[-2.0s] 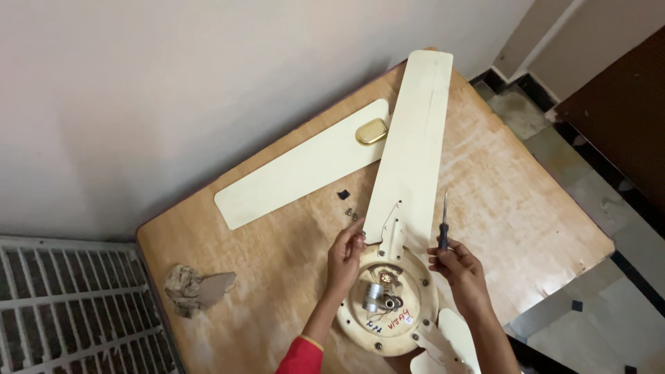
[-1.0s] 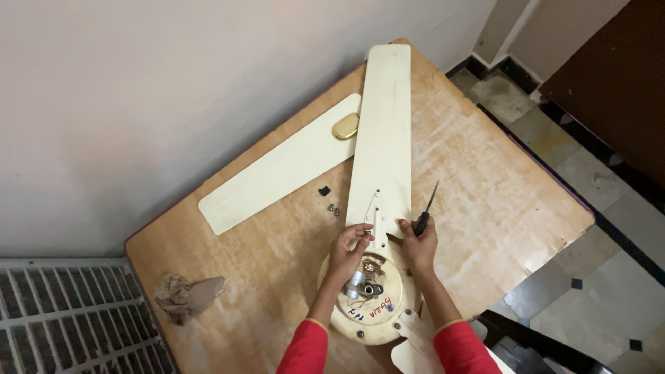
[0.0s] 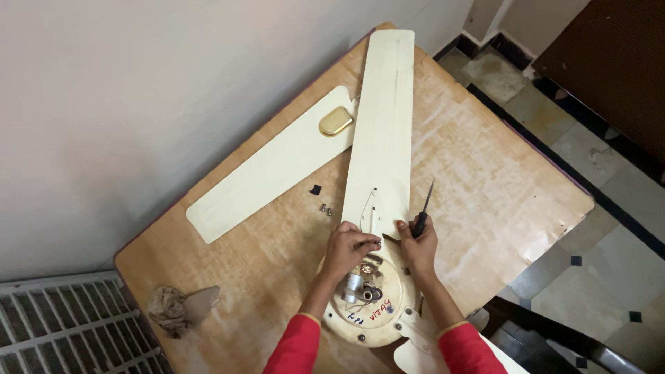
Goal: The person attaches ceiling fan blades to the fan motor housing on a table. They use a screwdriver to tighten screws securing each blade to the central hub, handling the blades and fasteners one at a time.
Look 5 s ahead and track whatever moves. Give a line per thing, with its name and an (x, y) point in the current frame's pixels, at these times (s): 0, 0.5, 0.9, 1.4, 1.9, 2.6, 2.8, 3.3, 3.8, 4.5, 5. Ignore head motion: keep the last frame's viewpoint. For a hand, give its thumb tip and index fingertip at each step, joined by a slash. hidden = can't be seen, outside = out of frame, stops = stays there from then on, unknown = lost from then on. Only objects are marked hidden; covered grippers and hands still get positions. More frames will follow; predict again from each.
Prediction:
black-handled screwdriver: (423, 213) (423, 213) (420, 214) (424, 216) (430, 250) (403, 237) (396, 240) (396, 245) stops
right hand: (399, 220)/(411, 226) (400, 221)/(409, 226) (399, 220)/(409, 227) (407, 218)/(410, 227) (434, 264)/(441, 247) (405, 243)/(413, 230) (396, 246)/(405, 234) (398, 251)/(407, 240) (395, 253)/(406, 242) (385, 252)/(402, 247) (381, 247)/(402, 245)

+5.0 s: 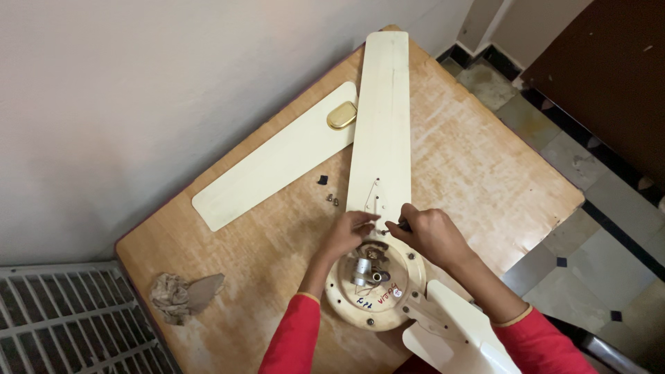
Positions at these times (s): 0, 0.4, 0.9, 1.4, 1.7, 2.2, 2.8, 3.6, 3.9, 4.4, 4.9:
black-handled screwdriver: (400, 224) (397, 223) (392, 219) (396, 224) (397, 225) (398, 225) (396, 224) (394, 224) (395, 225) (392, 220) (386, 218)
left hand: (374, 227)/(381, 218) (388, 234)/(394, 227) (385, 233)/(393, 223) (389, 235)/(398, 221) (379, 236)/(385, 226) (382, 231)/(387, 229) (378, 229)/(385, 228) (379, 231)/(385, 228) (374, 230)/(382, 223) (391, 234)/(388, 218) (382, 229)/(385, 223)
right hand: (390, 227)/(410, 225) (385, 223)/(411, 224) (393, 228)/(391, 212) (406, 230)/(401, 216) (409, 228)/(406, 215) (409, 229)/(403, 215) (408, 230)/(403, 215) (400, 226)/(406, 221) (396, 226)/(407, 225) (389, 221)/(401, 221) (375, 221)/(397, 220)

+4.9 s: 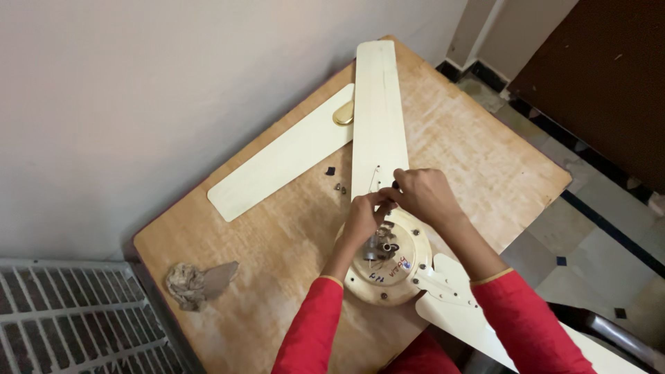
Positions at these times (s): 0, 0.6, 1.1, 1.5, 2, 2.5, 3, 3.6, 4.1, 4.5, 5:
left hand: (391, 203)/(393, 198) (388, 206)/(392, 200) (393, 204)/(395, 197) (398, 200)/(400, 192) (401, 202)/(397, 190) (390, 193)/(393, 181) (399, 197)/(394, 184) (399, 198)/(400, 189) (394, 197)/(394, 186) (397, 198)/(391, 176) (393, 198)/(389, 180)
right hand: (385, 191)/(405, 190) (402, 200)/(385, 188) (391, 196)/(403, 191) (395, 191)/(396, 174) (395, 189)/(406, 183) (399, 190)/(392, 176) (396, 192)/(401, 180) (407, 191)/(398, 179) (400, 195)/(402, 175) (403, 193)/(407, 181) (398, 197)/(404, 181)

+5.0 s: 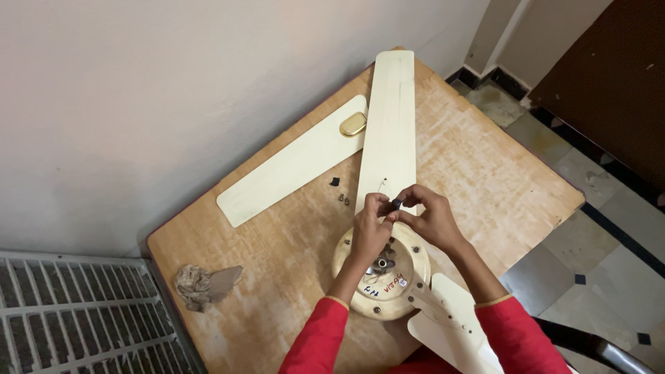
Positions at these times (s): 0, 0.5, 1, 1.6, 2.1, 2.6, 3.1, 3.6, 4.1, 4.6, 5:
black-handled screwdriver: (396, 205) (396, 206) (396, 205) (404, 205) (400, 208) (398, 205) (395, 210) (393, 206) (391, 211) (388, 209) (380, 213)
left hand: (389, 217)/(385, 198) (402, 220)/(393, 194) (395, 213)/(393, 205) (401, 219)/(391, 204) (390, 221)/(394, 215) (392, 222)/(393, 209) (395, 223)/(402, 222) (387, 226)/(394, 212) (384, 221)/(389, 214) (363, 242)/(371, 220) (358, 233)/(368, 217)
right hand: (393, 216)/(400, 200) (396, 214)/(401, 199) (391, 213)/(405, 203) (394, 209)/(405, 203) (393, 213)/(396, 199) (397, 212)/(406, 206) (382, 214)/(402, 207) (398, 210)/(391, 200) (394, 208)/(394, 204) (398, 202)/(395, 194) (392, 203)/(387, 196)

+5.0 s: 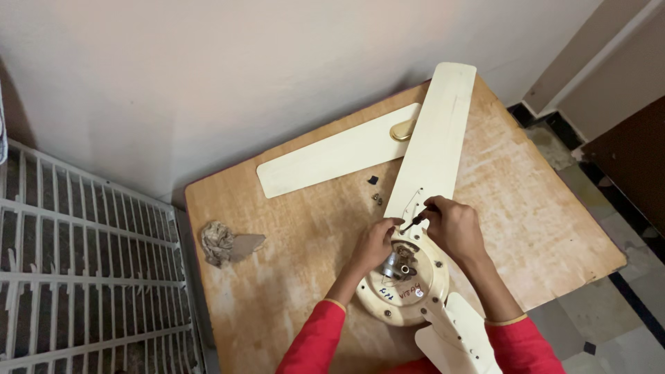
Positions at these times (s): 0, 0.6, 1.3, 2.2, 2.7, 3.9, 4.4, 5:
black-handled screwdriver: (418, 219) (403, 224) hidden (409, 220) (407, 221) (437, 220) (431, 219) (428, 219)
left hand: (387, 234)/(401, 221) (397, 231)/(406, 221) (400, 232)/(401, 225) (404, 228)/(408, 221) (403, 227)/(407, 218) (424, 228)/(433, 219) (422, 232)/(430, 222) (416, 239)/(420, 224)
right hand: (432, 212)/(428, 204) (410, 222)/(413, 218) (393, 214)/(408, 209) (412, 223)/(405, 214) (417, 223)/(412, 219) (435, 223)/(441, 219) (430, 222)/(438, 218) (423, 222)/(436, 219)

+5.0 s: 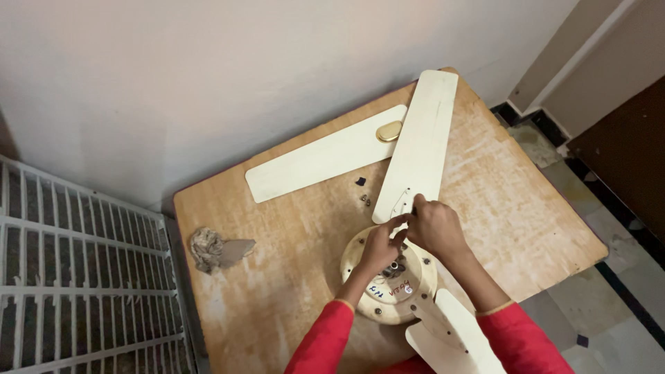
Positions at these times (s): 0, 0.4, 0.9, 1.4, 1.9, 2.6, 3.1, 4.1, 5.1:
black-handled screwdriver: (412, 213) (420, 212) (422, 217) (435, 213) (439, 221) (470, 201) (492, 175) (476, 134) (489, 134)
cream fan motor with two blades: (390, 273) (388, 274) (391, 269) (413, 258) (413, 260) (440, 235) (462, 208) (463, 191) (463, 191)
cream fan blade with gold cap: (327, 156) (327, 156) (327, 156) (327, 156) (327, 156) (327, 156) (327, 156) (334, 151) (330, 134)
left hand: (401, 233)/(405, 219) (368, 250)/(355, 236) (374, 243)/(367, 228) (407, 229)/(404, 215) (381, 249)/(371, 234) (409, 217)/(406, 205) (429, 190)/(425, 180) (371, 152)/(353, 118) (353, 134)/(361, 127)
right hand: (408, 216)/(420, 212) (432, 213)/(438, 214) (438, 230)/(439, 218) (444, 231)/(443, 220) (445, 235)/(448, 226) (475, 216)/(479, 209) (496, 189)/(500, 184) (479, 151)/(485, 143) (489, 149)/(497, 142)

